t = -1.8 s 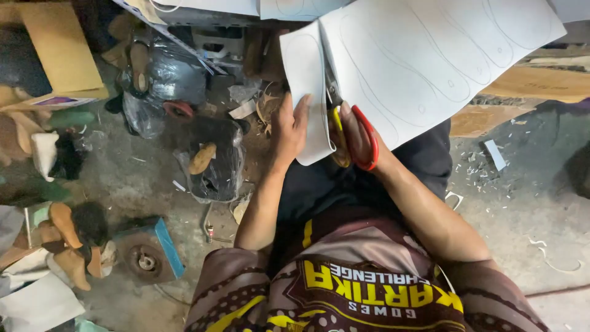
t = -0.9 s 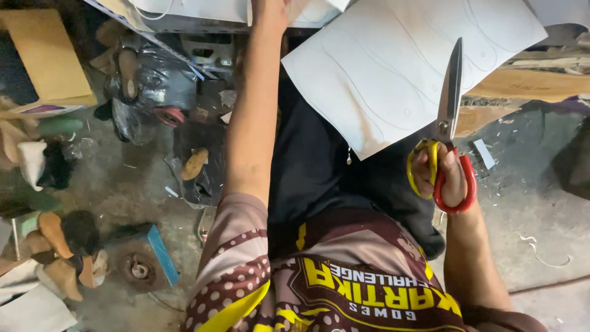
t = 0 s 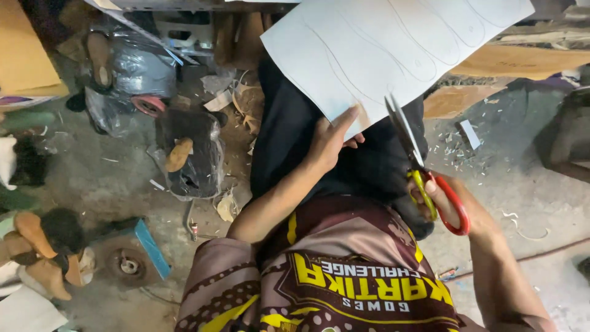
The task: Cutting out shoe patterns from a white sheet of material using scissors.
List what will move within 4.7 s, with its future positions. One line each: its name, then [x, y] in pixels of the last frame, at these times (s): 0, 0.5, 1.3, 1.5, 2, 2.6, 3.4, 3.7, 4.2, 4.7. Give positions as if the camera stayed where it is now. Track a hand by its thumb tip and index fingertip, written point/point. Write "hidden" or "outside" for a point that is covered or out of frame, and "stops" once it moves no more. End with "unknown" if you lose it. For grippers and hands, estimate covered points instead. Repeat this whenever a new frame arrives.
scissors with red and yellow handles: [420, 168] [401, 174] [385, 159] [378, 153] [373, 156] [355, 148] [350, 125] [352, 119] stops
large white sheet with traced shoe patterns: [387, 46] [380, 54] [381, 57] [382, 62] [379, 62] [376, 58] [380, 63] stops
left hand: [359, 105]/[359, 118] [351, 106]/[345, 127] [346, 120]/[341, 131] [352, 128]/[347, 138] [312, 87]/[305, 80] [304, 71]/[296, 57] [314, 82]/[313, 85] [322, 90]/[322, 96] [300, 55]/[297, 44] [301, 57]/[302, 48]
right hand: [424, 181]/[413, 197] [403, 185]/[402, 207] [389, 168]/[388, 188] [380, 158]/[379, 182] [375, 166]/[373, 187] [355, 149]/[357, 183] [356, 130]/[345, 171] [349, 126]/[332, 167] [358, 128]/[349, 181] [358, 125]/[348, 179]

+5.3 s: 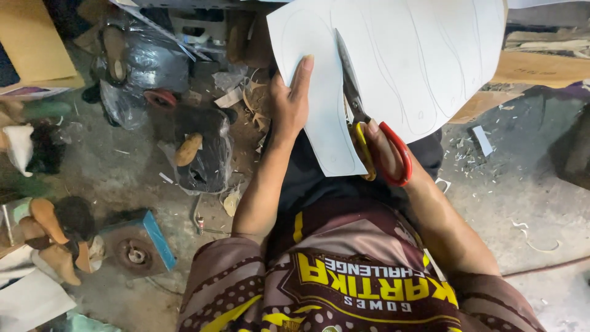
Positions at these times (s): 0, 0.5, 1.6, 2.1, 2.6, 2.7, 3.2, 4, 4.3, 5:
scissors with red and yellow handles: [360, 113] [360, 104] [410, 89] [435, 89] [435, 100] [440, 123] [414, 195] [408, 172] [408, 165] [402, 156]
large white sheet with traced shoe patterns: [389, 70] [390, 67] [423, 59] [423, 59] [411, 69] [409, 64] [403, 65] [406, 75] [409, 77] [408, 80]
left hand: [308, 64]/[310, 61] [311, 67]/[313, 63] [281, 47]/[273, 48] unknown
right hand: [370, 120]/[368, 163] [371, 112]/[355, 139] [408, 95]/[389, 120] [435, 106]/[407, 115] [445, 119]/[408, 124] [447, 141]/[411, 148] [417, 210]/[413, 228] [409, 179]/[394, 205] [413, 170]/[391, 192] [409, 162]/[393, 182]

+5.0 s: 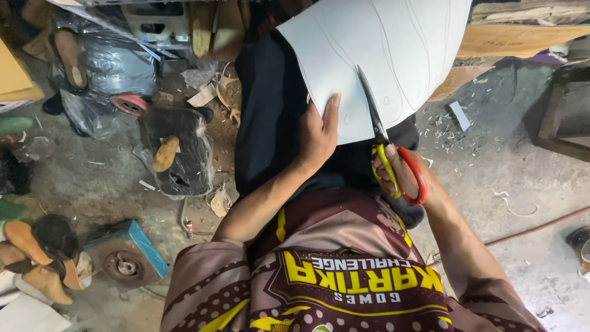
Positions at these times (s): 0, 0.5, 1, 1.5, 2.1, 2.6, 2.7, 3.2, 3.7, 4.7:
scissors with red and yellow handles: [382, 139] [381, 137] [377, 136] [371, 132] [367, 126] [356, 103] [354, 105] [360, 110] [352, 91] [452, 112]
large white sheet with traced shoe patterns: [376, 61] [377, 63] [374, 59] [369, 66] [368, 65] [370, 61] [371, 59] [372, 57] [374, 55] [397, 47]
left hand: [337, 90]/[334, 93] [323, 61]/[319, 57] [321, 50]/[321, 52] [319, 59]/[315, 67] [320, 66]/[318, 68] [329, 67]/[321, 81] [328, 65]/[320, 80] [325, 54]/[319, 75] [330, 68]/[322, 86] unknown
right hand: [389, 145]/[375, 166] [389, 145]/[377, 167] [386, 146]/[377, 167] [378, 139]/[375, 164] [367, 128]/[365, 156] [354, 109]/[351, 151] [353, 108]/[350, 150] [363, 113]/[355, 155] [350, 94]/[345, 140] [461, 129]/[427, 151]

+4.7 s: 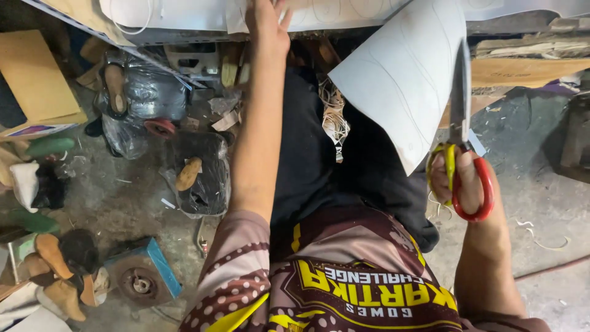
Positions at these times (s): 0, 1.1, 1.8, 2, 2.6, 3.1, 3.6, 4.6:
scissors with red and yellow handles: [459, 138] [389, 113] [383, 166] [380, 163] [373, 156] [369, 148] [371, 152] [372, 155]
large white sheet with traced shoe patterns: [406, 81] [372, 66] [373, 65] [373, 66] [376, 73] [381, 78] [383, 86] [381, 87]
right hand: [468, 154]/[436, 175] [389, 117]/[377, 138] [389, 175]/[378, 194] [385, 167]/[376, 192] [377, 158]/[369, 184] [372, 153]/[361, 177] [374, 156]/[364, 181] [376, 157]/[359, 181]

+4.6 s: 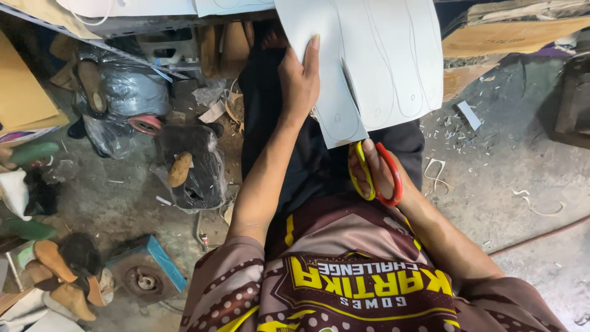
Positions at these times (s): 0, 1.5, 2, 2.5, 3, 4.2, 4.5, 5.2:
scissors with red and yellow handles: [364, 136] [360, 108] [358, 104] [357, 101] [358, 93] [407, 80] [406, 80] [419, 107]
large white sheet with traced shoe patterns: [369, 63] [370, 77] [371, 76] [370, 72] [376, 67] [415, 71] [415, 71] [399, 80]
left hand: [317, 44]/[317, 40] [326, 65]/[325, 69] [320, 66]/[320, 68] [316, 37]/[310, 27] [314, 31]/[316, 36] outside unknown
right hand: [368, 138]/[352, 164] [369, 113]/[342, 148] [371, 108]/[353, 139] [364, 106]/[358, 145] [362, 97]/[354, 127] [420, 90]/[385, 110] [415, 93]/[381, 108] [417, 124]/[395, 143]

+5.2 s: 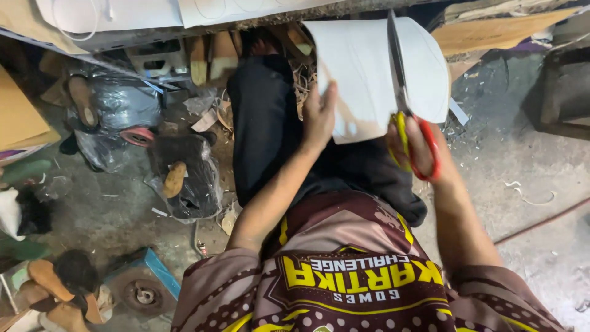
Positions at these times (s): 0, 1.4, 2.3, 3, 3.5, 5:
scissors with red and yellow handles: [403, 104] [400, 174] [396, 165] [387, 155] [382, 153] [376, 136]
large white sheet with traced shoe patterns: [380, 78] [380, 82] [384, 89] [387, 93] [377, 93] [373, 89]
left hand: [333, 84]/[333, 87] [360, 112]/[356, 114] [366, 125]/[365, 133] [361, 140]/[355, 154] [335, 54]/[332, 56] [335, 54]/[319, 75]
right hand: [402, 121]/[382, 140] [403, 184]/[397, 211] [399, 171]/[390, 200] [393, 161]/[384, 187] [388, 158]/[381, 184] [373, 135]/[375, 169]

